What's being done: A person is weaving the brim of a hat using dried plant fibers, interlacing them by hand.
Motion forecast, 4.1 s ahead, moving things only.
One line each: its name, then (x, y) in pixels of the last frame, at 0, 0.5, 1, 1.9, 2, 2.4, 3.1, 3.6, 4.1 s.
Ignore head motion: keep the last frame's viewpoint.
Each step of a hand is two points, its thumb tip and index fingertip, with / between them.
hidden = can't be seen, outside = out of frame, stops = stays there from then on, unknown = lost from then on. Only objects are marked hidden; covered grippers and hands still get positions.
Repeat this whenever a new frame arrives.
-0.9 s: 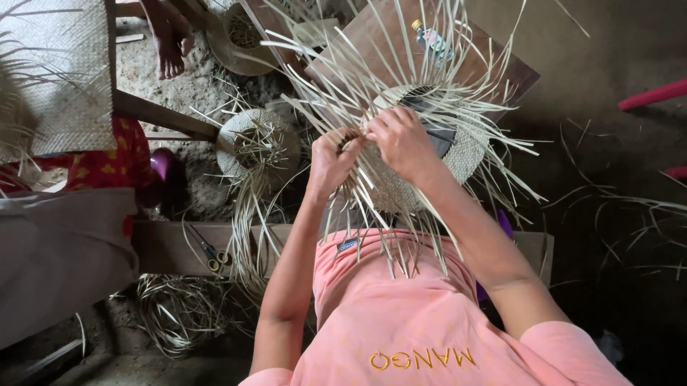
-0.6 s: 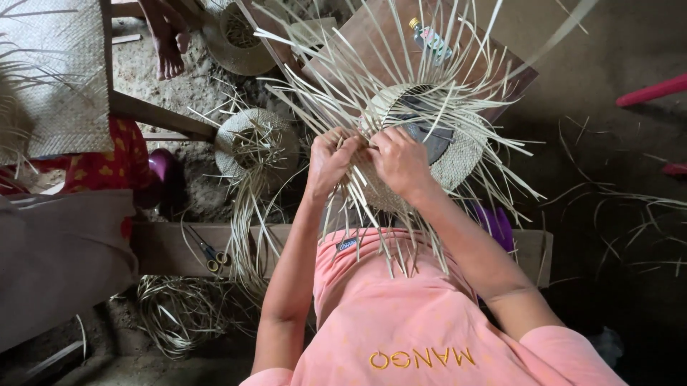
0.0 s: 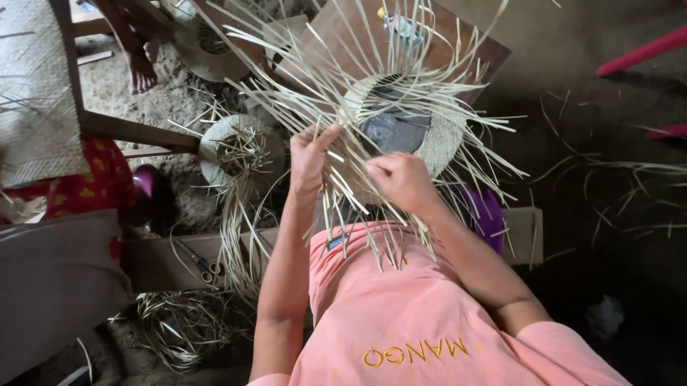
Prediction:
single dried fiber strand: (534, 234) (534, 234) (534, 234) (534, 234) (534, 234) (534, 234) (534, 234) (549, 217) (549, 158)
left hand: (341, 126)/(338, 133) (339, 124)/(334, 132) (339, 122)/(334, 131) (321, 119)/(328, 136) (305, 119)/(320, 136) (293, 136)/(295, 140) (277, 152)/(288, 152) (245, 168)/(253, 170) (195, 181)/(194, 178)
right hand: (367, 171)/(365, 170) (413, 198)/(408, 199) (430, 206)/(426, 211) (321, 189)/(343, 130) (321, 188)/(344, 132) (325, 185)/(350, 134) (569, 169)/(567, 168) (551, 226)/(544, 220) (545, 166)/(553, 159)

